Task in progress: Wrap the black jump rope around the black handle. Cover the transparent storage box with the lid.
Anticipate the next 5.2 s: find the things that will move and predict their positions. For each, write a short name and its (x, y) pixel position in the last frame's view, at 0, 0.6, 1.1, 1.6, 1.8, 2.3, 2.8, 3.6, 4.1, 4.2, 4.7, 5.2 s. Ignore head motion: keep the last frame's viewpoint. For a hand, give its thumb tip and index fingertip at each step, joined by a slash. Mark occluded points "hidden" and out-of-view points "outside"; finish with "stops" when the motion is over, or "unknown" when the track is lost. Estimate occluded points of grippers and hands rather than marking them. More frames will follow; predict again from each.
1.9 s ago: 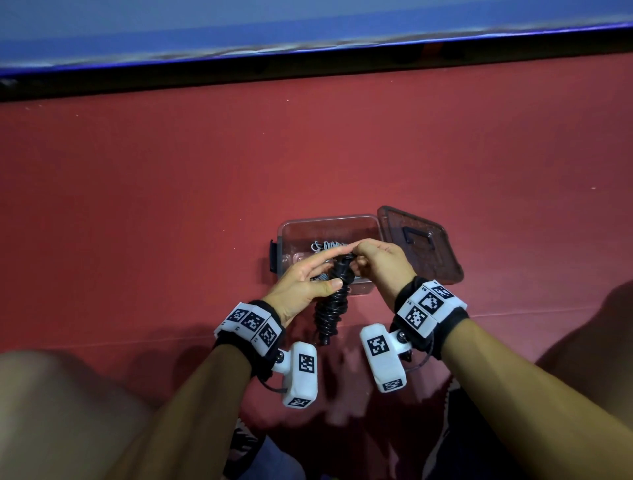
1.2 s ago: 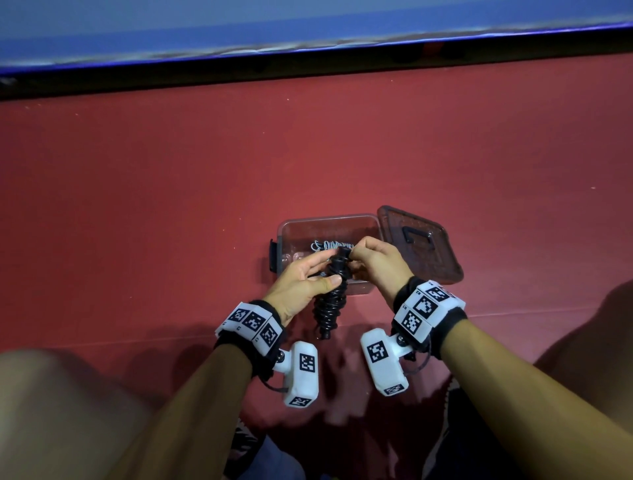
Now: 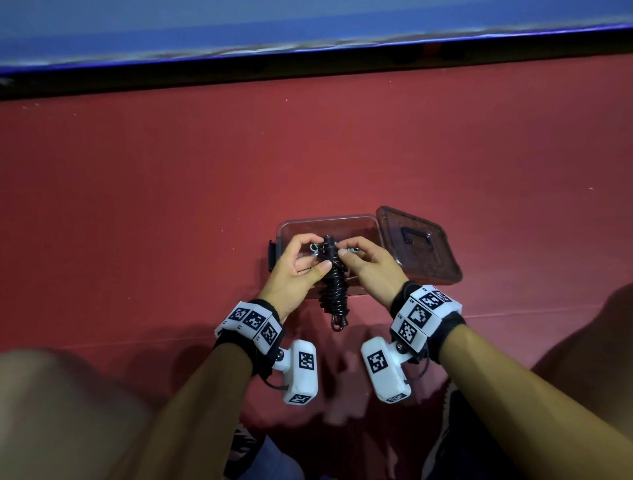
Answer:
black jump rope wrapped around its handles: (334, 282) (332, 281) (335, 280) (334, 259) (331, 257) (326, 256) stops
left hand: (332, 265)/(327, 245) (322, 266)/(327, 238) (321, 267)/(325, 239) (326, 260)/(325, 239) (326, 256)/(323, 238) (324, 252)/(318, 238) (315, 257)/(314, 243) (372, 257)/(376, 246) (394, 244)/(384, 242) (400, 245)/(385, 242) (397, 250)/(388, 242) (419, 253)/(414, 247)
right hand: (340, 253)/(335, 251) (328, 262)/(333, 249) (328, 273)/(338, 248) (330, 252)/(340, 235) (333, 253)/(340, 238) (327, 243)/(333, 239) (330, 257)/(328, 247) (396, 259)/(390, 255) (407, 264)/(401, 259) (410, 265)/(404, 261) (408, 274)/(406, 269) (426, 272)/(428, 270)

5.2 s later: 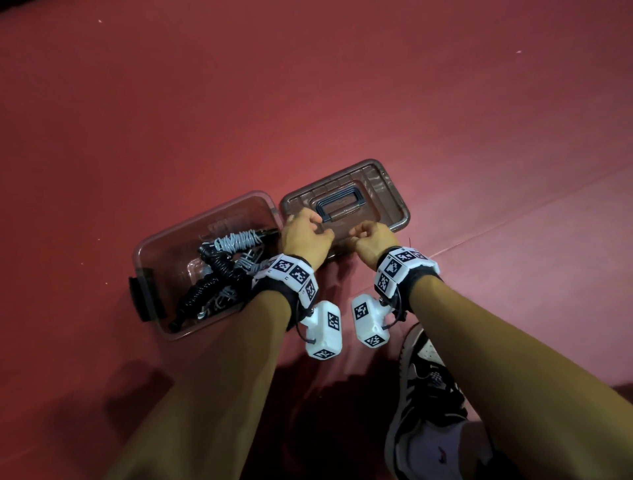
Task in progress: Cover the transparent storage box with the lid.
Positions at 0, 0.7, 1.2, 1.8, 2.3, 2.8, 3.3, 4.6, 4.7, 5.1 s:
translucent box lid with dark handle: (345, 208) (342, 210) (343, 210) (351, 206) (358, 190) (330, 194) (254, 233) (224, 254) stops
left hand: (330, 228)/(323, 219) (333, 244)/(305, 233) (329, 242)/(312, 237) (318, 245)/(314, 229) (321, 236)/(299, 200) (278, 253)/(260, 219) (195, 305)/(180, 281) (163, 326)/(142, 297) (162, 324)/(141, 295) (162, 329)/(143, 296)
right hand: (348, 241)/(349, 239) (382, 226)/(387, 211) (389, 227)/(391, 216) (397, 227)/(394, 219) (407, 213)/(418, 200) (385, 222)/(397, 202) (301, 261)/(316, 237) (259, 297)/(269, 270) (261, 299)/(265, 268) (262, 300)/(259, 271)

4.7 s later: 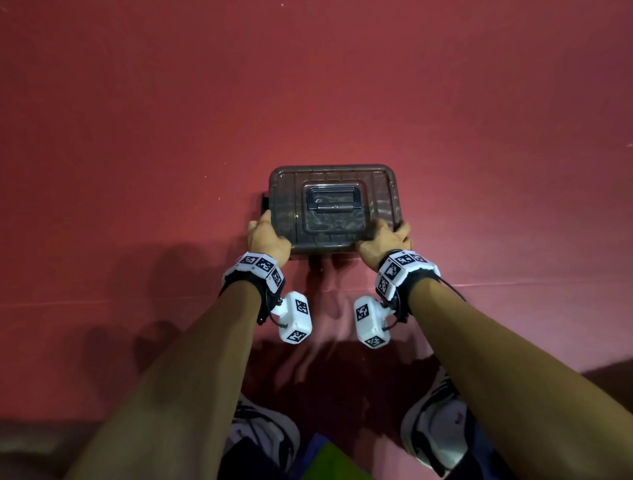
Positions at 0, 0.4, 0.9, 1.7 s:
right hand: (366, 249)/(373, 229) (366, 250)/(367, 229) (357, 248)/(354, 230) (353, 251)/(350, 235)

